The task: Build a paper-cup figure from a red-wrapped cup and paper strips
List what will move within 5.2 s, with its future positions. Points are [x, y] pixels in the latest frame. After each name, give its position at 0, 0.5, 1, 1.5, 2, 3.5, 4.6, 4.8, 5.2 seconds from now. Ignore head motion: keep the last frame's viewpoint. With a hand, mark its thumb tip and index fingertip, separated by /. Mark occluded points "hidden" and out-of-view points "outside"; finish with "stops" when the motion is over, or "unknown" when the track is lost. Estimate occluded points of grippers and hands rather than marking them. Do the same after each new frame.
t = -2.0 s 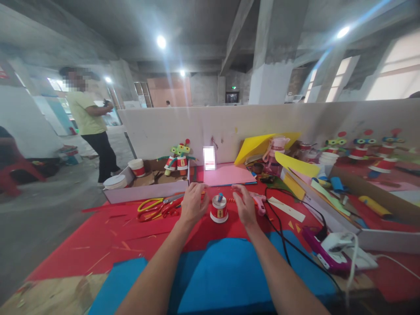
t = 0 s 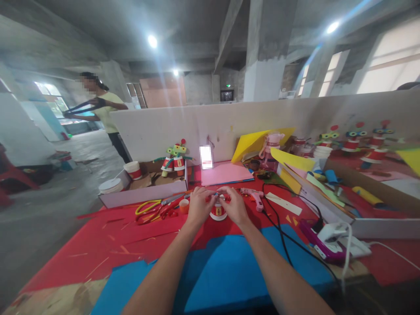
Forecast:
left hand: [216, 195]/[217, 196] [214, 195]/[217, 197] [214, 195]/[215, 195] [216, 195]/[218, 195] [216, 195]/[217, 194] [190, 187]/[194, 183] [182, 188]/[185, 183] stops
right hand: [221, 198]/[217, 193] [220, 197]/[218, 194] [220, 196]/[219, 192] [220, 198]/[217, 196] [220, 197]/[218, 196] [218, 200]/[223, 191] [238, 187]/[233, 194] [238, 189]/[233, 201] [241, 189]/[234, 202]

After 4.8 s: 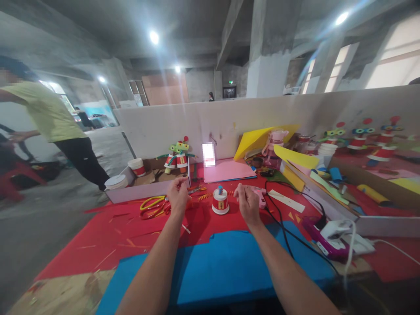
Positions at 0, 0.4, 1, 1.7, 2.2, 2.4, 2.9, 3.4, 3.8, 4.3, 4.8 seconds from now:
orange paper ring: [188, 202] [188, 202] [188, 203] [181, 192] [183, 194] [184, 195] [194, 200] stops
left hand: [184, 184]/[187, 179] [186, 184]/[189, 179] [185, 196]/[186, 191] [181, 191]/[180, 183] [170, 188]/[167, 182] [187, 198]/[187, 190] [174, 193]/[176, 193] [183, 201]/[184, 204] [177, 199]/[178, 196] [178, 201]/[180, 199] unknown
right hand: [241, 185]/[236, 197] [244, 185]/[237, 198] [215, 216]/[224, 224] [226, 196]/[231, 206] [224, 197]/[230, 208] [216, 206]/[225, 216] [215, 207]/[225, 217] [214, 208]/[225, 218] [213, 210]/[223, 219] stops

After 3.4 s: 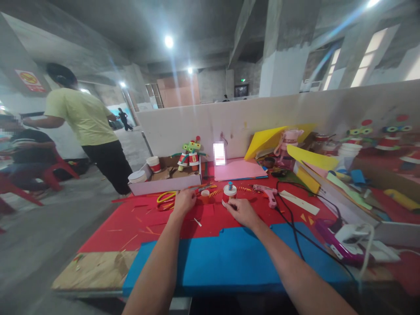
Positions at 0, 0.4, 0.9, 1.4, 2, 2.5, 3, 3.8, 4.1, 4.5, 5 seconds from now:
red-wrapped paper cup figure: [230, 194] [230, 194] [230, 194] [230, 194] [230, 194] [230, 195] [229, 183] stops
yellow paper strip: hidden hidden hidden hidden [195, 181] [215, 201] [224, 205] [216, 203] stops
left hand: [194, 196]/[195, 198] [189, 194]/[190, 191] [190, 195]/[192, 193] unknown
right hand: [224, 203]/[234, 213] [223, 205]/[233, 214] [223, 206]/[233, 214] [223, 207]/[232, 215] [227, 201]/[234, 211] [233, 193]/[240, 181] [229, 185]/[231, 177] [237, 181]/[233, 180] [232, 185]/[227, 184] [232, 186]/[227, 185] [228, 186]/[226, 185]

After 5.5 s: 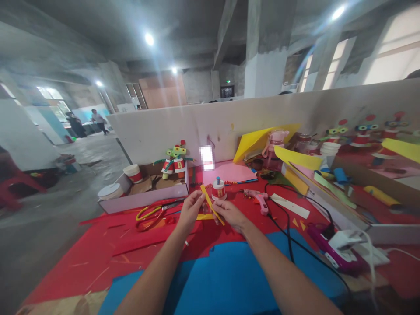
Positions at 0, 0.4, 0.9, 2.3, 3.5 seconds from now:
orange paper ring: hidden hidden hidden [196, 210] [211, 216]
yellow paper strip: [212, 205] [213, 207] [229, 187] [213, 203] [217, 194]
left hand: [207, 195]/[207, 197] [210, 201]/[208, 202] [197, 201]/[199, 202] [192, 204]/[198, 202] [165, 181]/[163, 181]
right hand: [210, 204]/[213, 212] [211, 204]/[211, 211] [227, 189]/[226, 195] [218, 206]/[215, 211] [221, 200]/[218, 205]

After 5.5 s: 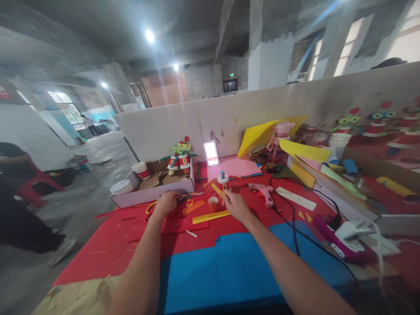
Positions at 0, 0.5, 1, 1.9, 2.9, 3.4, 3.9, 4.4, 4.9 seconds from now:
yellow paper strip: [219, 191] [218, 191] [219, 192] [218, 192] [218, 191] [218, 191] [218, 192] [210, 196] [184, 203]
long orange paper strip: hidden hidden hidden hidden [180, 195] [170, 184] [157, 168] [153, 175] [201, 180]
yellow-handled scissors: [152, 207] [152, 207] [166, 204] [161, 206] stops
right hand: [224, 196]/[220, 200] [223, 196]/[220, 200] [224, 197]/[220, 199] [224, 197]/[220, 199] [224, 197]/[220, 200] [224, 196]/[220, 199] [224, 196]/[220, 199] [215, 198]/[212, 203] [191, 196]/[194, 176]

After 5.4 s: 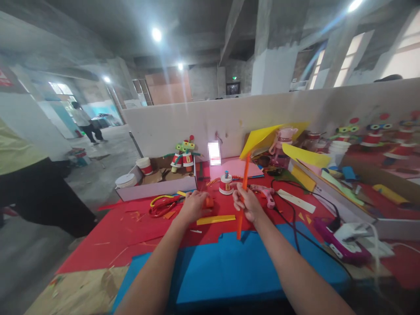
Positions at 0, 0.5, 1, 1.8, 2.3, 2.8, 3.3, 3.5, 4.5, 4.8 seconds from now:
orange paper ring: [209, 202] [210, 192] [220, 192] [238, 192] stops
long orange paper strip: [243, 196] [247, 198] [254, 195] [236, 218] [221, 216] [216, 203] [212, 187] [215, 185] [217, 199] [218, 199]
left hand: [210, 208]/[210, 198] [209, 195]/[210, 191] unknown
right hand: [238, 183]/[232, 185] [251, 179]/[237, 184] [252, 180]/[247, 184] [225, 197]/[220, 207] [217, 208]/[218, 219] [220, 206]/[215, 203] [218, 204]/[217, 207] [219, 200]/[221, 204] [217, 206]/[223, 207] [218, 206]/[223, 207]

